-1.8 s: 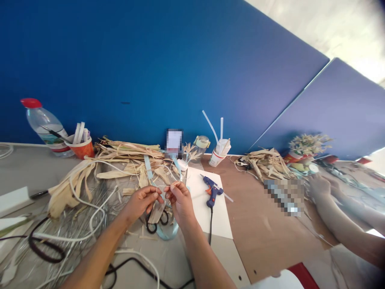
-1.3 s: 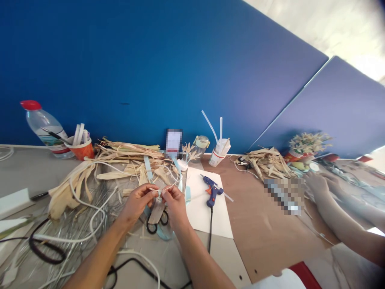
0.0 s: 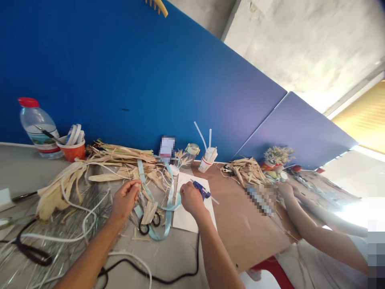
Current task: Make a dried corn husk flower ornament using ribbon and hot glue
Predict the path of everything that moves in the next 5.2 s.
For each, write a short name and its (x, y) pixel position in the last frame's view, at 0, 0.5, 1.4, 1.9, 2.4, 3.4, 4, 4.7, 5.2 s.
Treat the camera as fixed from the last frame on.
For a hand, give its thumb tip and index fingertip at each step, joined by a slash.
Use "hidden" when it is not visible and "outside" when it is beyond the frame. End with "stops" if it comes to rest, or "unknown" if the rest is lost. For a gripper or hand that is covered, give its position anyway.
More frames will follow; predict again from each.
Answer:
thin corn husk strip: (142, 186) (149, 192) (153, 190) (155, 194) stops
left hand: (140, 183)/(142, 182) (148, 189)/(148, 190) (153, 192)/(151, 195) (157, 198)/(154, 201) (157, 200)/(157, 202) (158, 196)/(154, 199) (157, 197)/(154, 199) (149, 199)/(151, 201) (154, 199)/(151, 203)
right hand: (185, 192)/(181, 193) (149, 194)/(152, 193) (155, 191)/(155, 191) (157, 194)/(156, 196) (159, 198)/(158, 199) (159, 197)/(156, 199) (159, 198)/(156, 201) (156, 199)/(152, 201) (158, 200)/(156, 202)

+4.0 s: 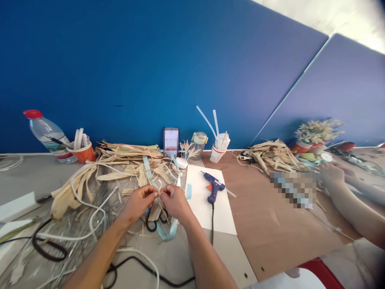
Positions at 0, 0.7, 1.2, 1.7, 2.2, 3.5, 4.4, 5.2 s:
thin corn husk strip: (159, 191) (156, 193) (157, 194) (159, 195) (132, 185) (160, 195) (154, 183) (158, 190)
left hand: (159, 193)/(158, 195) (153, 196)/(156, 197) (157, 196)/(155, 200) (142, 192)/(142, 194) (121, 180)/(116, 182) (160, 199)/(164, 189) (143, 187)/(145, 186) (150, 190)/(151, 189)
right hand: (163, 194)/(159, 198) (161, 195)/(157, 198) (160, 196)/(159, 199) (177, 182)/(178, 183) (205, 175)/(208, 177) (167, 184)/(169, 185) (165, 185)/(166, 177) (168, 181)/(172, 188)

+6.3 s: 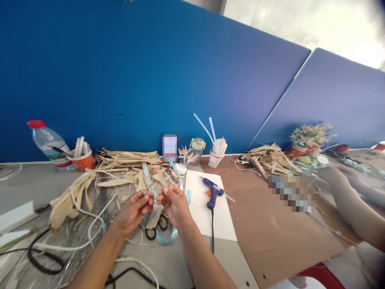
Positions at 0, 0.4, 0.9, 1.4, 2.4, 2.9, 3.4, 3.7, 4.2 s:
left hand: (150, 195)/(151, 195) (149, 195)/(149, 194) (151, 195)/(152, 196) (152, 195)/(152, 195) (150, 193)/(154, 188) (156, 197)/(158, 197) (158, 196)/(157, 200) (154, 193)/(154, 197) (152, 192)/(151, 195)
right hand: (165, 189)/(169, 193) (162, 193)/(165, 185) (165, 188)/(167, 192) (156, 199)/(159, 203) (156, 207)/(157, 212) (159, 200)/(157, 205) (159, 201)/(156, 207) (157, 199)/(156, 206) (162, 190)/(161, 202)

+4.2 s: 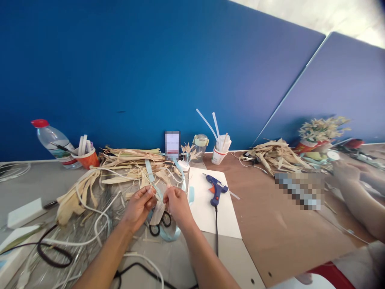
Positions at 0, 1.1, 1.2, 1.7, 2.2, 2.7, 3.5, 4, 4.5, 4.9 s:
thin corn husk strip: (159, 193) (160, 196) (160, 196) (161, 195) (165, 192) (164, 193) (168, 192) (160, 198) (163, 197) (163, 196)
left hand: (155, 189)/(154, 193) (163, 198)/(163, 202) (163, 198)/(164, 202) (163, 198)/(164, 202) (163, 195)/(162, 201) (163, 194)/(161, 200) (160, 192)/(158, 199) (163, 196)/(163, 202) (164, 200)/(163, 204) (163, 199)/(162, 203)
right hand: (165, 187)/(164, 199) (161, 194)/(162, 198) (160, 194)/(162, 197) (161, 192)/(163, 196) (171, 183)/(168, 187) (164, 189)/(166, 192) (179, 178)/(170, 182) (160, 194)/(161, 195) (164, 190)/(165, 192) (165, 188)/(166, 191)

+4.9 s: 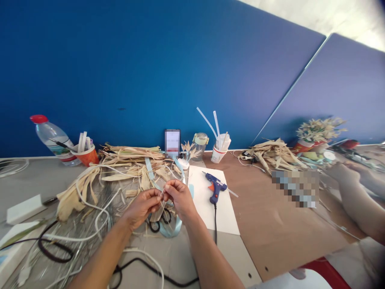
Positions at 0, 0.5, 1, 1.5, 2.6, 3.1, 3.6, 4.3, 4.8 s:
thin corn husk strip: (163, 193) (158, 189) (159, 185) (158, 189) (160, 187) (163, 186) (161, 185) (163, 185) (161, 183)
left hand: (163, 196)/(162, 200) (155, 187)/(152, 189) (156, 187)/(154, 190) (155, 186)/(154, 189) (156, 187)/(153, 188) (160, 188)/(159, 192) (158, 187)/(156, 192) (161, 190)/(158, 194) (157, 186)/(154, 192)
right hand: (165, 185)/(166, 188) (161, 190)/(161, 193) (164, 186)/(162, 188) (159, 191)/(160, 196) (163, 188)/(157, 192) (168, 186)/(164, 191) (163, 187)/(159, 183) (171, 181)/(168, 184) (173, 180)/(169, 175)

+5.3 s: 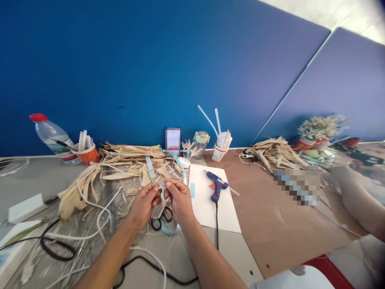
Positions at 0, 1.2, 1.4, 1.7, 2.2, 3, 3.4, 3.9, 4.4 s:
right hand: (167, 183)/(164, 183) (164, 185)/(159, 184) (165, 186)/(162, 182) (167, 185)/(164, 182) (170, 182)/(171, 191) (162, 188)/(160, 179) (163, 188)/(159, 183) (166, 184)/(162, 187) (168, 183)/(171, 191)

